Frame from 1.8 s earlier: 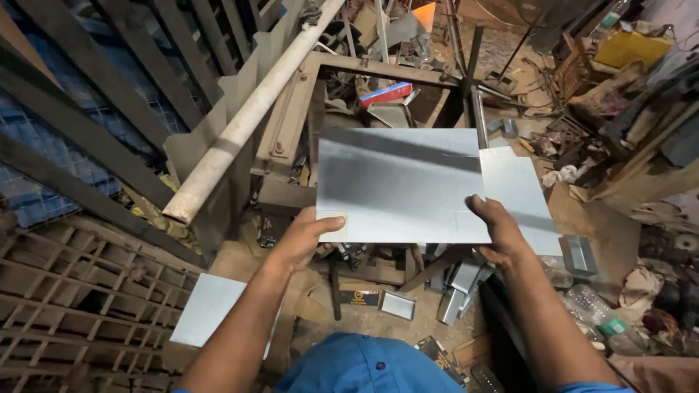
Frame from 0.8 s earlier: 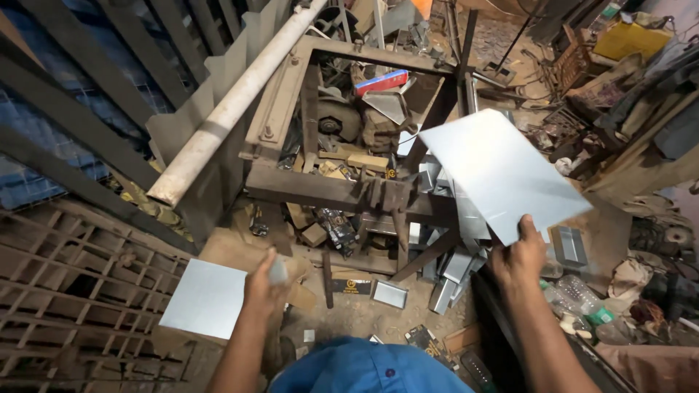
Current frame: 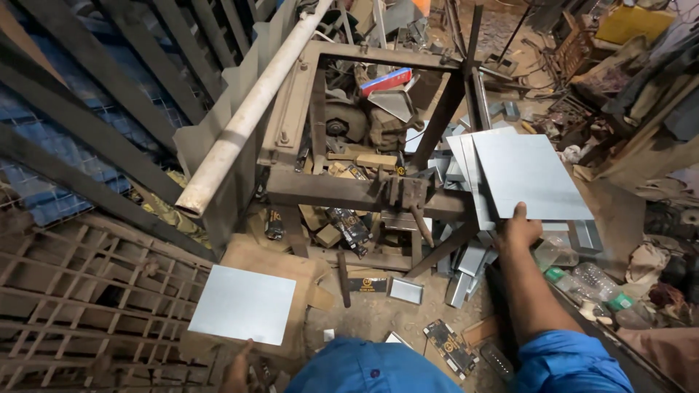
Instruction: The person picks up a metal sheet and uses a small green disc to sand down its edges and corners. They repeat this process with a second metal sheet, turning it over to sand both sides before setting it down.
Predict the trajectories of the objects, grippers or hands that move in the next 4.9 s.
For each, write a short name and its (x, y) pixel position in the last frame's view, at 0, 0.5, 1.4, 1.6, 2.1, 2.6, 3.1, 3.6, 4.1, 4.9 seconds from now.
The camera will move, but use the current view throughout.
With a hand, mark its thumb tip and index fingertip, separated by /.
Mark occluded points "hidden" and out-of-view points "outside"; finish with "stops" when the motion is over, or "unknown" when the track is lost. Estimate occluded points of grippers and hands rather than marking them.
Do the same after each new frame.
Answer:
rectangular metal sheet: (244, 305) (244, 305) (244, 305) (244, 305) (244, 305) (231, 289) (231, 283) (277, 239) (339, 182) (386, 167)
small green disc: hidden hidden hidden hidden (566, 240) (553, 238) (542, 238) hidden hidden hidden
small square metal piece: hidden hidden hidden hidden hidden hidden hidden (262, 311) (314, 247) (326, 224)
left hand: (253, 329)/(263, 351) (257, 330)/(265, 340) (269, 294)/(274, 302) unknown
right hand: (521, 199)/(524, 200) (521, 200)/(526, 218) (543, 217)/(552, 229) (549, 224)/(557, 236) (552, 230)/(562, 231) (534, 228)/(556, 227) (529, 225)/(554, 231) (427, 291)/(419, 293) (370, 236)/(359, 227) (375, 208)/(370, 203)

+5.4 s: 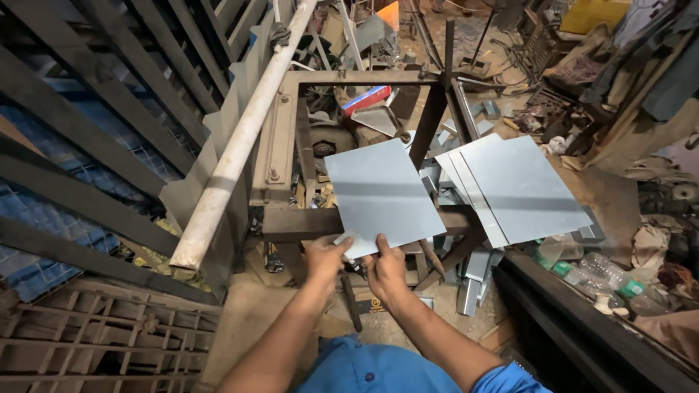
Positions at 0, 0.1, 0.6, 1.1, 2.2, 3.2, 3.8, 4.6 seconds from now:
small green disc: hidden hidden (389, 269) hidden hidden (442, 229) (415, 232) (376, 236)
small square metal piece: (344, 241) (350, 240) (361, 244) (360, 248) (362, 255) (359, 248) (362, 250) (357, 247)
left hand: (351, 240)/(345, 235) (359, 237)/(357, 235) (368, 237)/(365, 237) (366, 244)/(369, 243) (365, 247)/(369, 242) (361, 246)/(364, 238) (365, 244)/(370, 236) (341, 232)/(363, 231)
right hand: (383, 235)/(374, 231) (384, 233)/(375, 230) (391, 256)/(388, 258) (371, 266)/(359, 238) (374, 264)/(363, 237) (423, 233)/(435, 220) (393, 238)/(390, 210) (370, 262)/(357, 230)

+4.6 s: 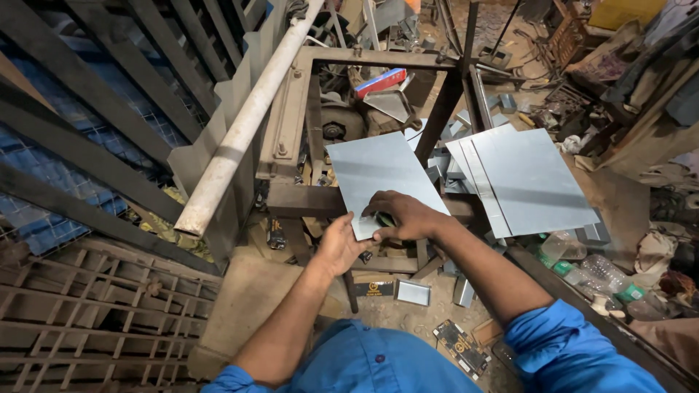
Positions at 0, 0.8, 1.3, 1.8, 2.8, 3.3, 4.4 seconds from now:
rectangular metal sheet: (384, 184) (384, 185) (383, 185) (384, 185) (376, 191) (372, 189) (363, 188)
small green disc: (383, 218) (383, 216) (381, 217) (382, 217) (388, 226) (376, 228) (371, 228)
small square metal piece: (364, 228) (364, 226) (363, 226) (364, 227) (357, 236) (354, 238) (351, 237)
left hand: (349, 212)/(370, 213) (338, 203)/(371, 208) (342, 204)/(368, 204) (348, 209)/(369, 207) (358, 228)/(366, 223) (353, 230)/(359, 229) (350, 230)/(354, 225)
right hand: (376, 243)/(365, 211) (378, 237)/(367, 209) (376, 237)/(365, 208) (377, 237)/(366, 209) (379, 237)/(387, 204) (372, 230)/(376, 211) (367, 225)/(370, 210)

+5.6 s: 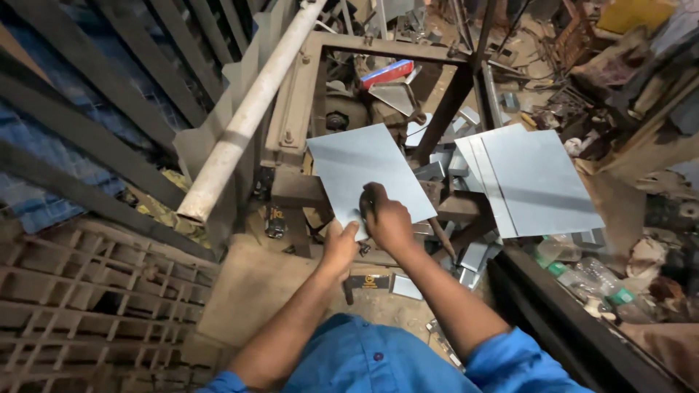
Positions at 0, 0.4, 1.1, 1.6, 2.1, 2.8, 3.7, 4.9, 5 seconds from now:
small green disc: (367, 204) (373, 212) (358, 202) (340, 216) (362, 207) (341, 218) (346, 216) (366, 203) (378, 221)
right hand: (366, 203)/(370, 190) (369, 212)/(372, 196) (362, 206)/(356, 193) (347, 215)/(342, 207) (356, 209)/(351, 205) (354, 220)/(346, 212) (353, 221)/(345, 215) (369, 205)/(371, 190) (375, 219)/(377, 205)

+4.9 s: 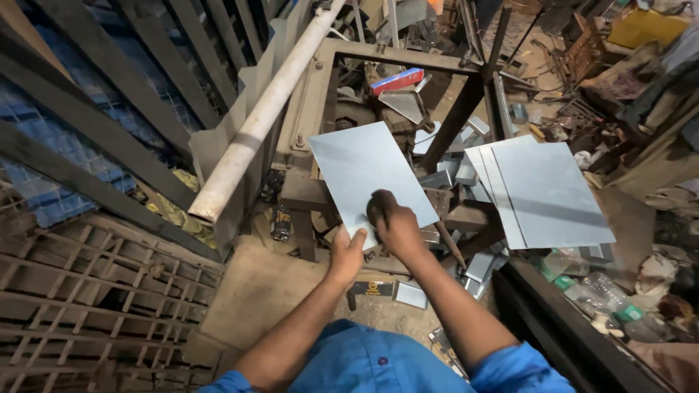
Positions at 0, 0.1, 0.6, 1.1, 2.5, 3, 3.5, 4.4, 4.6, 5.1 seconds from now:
rectangular metal sheet: (371, 182) (372, 184) (372, 184) (371, 180) (366, 175) (374, 185) (366, 202) (346, 221) (353, 205) (405, 194)
small green disc: (375, 210) (386, 228) (389, 235) (370, 212) (385, 204) (400, 277) (388, 255) hidden hidden (394, 243)
small square metal piece: (364, 237) (364, 239) (361, 239) (363, 234) (362, 233) (360, 231) (356, 253) (273, 242) (282, 236) (350, 224)
left hand: (363, 231)/(366, 222) (363, 232)/(365, 222) (362, 232)/(366, 224) (361, 228)/(366, 226) (361, 226)/(366, 218) (361, 226)/(366, 219) (359, 255)/(365, 252) (272, 237)/(278, 234) (286, 237)/(292, 227) (355, 222)/(359, 215)
right hand: (377, 211)/(379, 196) (383, 226)/(385, 211) (387, 239)/(386, 220) (372, 212)/(368, 205) (381, 207)/(386, 189) (401, 275)/(393, 259) (391, 233)/(381, 230) (414, 215)/(394, 220) (438, 217)/(399, 211) (402, 219)/(390, 213)

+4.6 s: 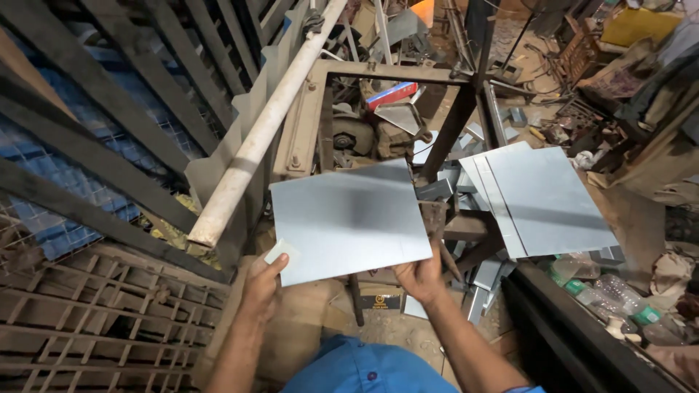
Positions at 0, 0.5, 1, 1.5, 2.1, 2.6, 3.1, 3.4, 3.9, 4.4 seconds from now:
rectangular metal sheet: (351, 222) (403, 208) (417, 208) (417, 208) (415, 203) (409, 204) (405, 205) stops
small green disc: hidden (394, 257) (404, 256) (410, 256) hidden hidden hidden hidden hidden hidden
small square metal piece: (282, 254) (349, 240) (366, 236) (378, 244) (375, 246) (373, 248) stops
left hand: (285, 255)/(292, 245) (354, 238)/(358, 230) (374, 236)/(380, 236) (386, 240)/(392, 242) (381, 246)/(390, 241) (375, 239)/(381, 237) (372, 246)/(376, 236) (361, 237)/(371, 233) (364, 242)/(372, 231) (366, 241)/(374, 235)
right hand: (436, 230)/(397, 226) (400, 234)/(388, 228) (422, 232)/(410, 228) (429, 234)/(413, 233) (397, 263)/(378, 238) (367, 272)/(366, 226) (368, 270)/(366, 234) (371, 267)/(367, 233) (367, 267)/(364, 233) (365, 268)/(363, 232)

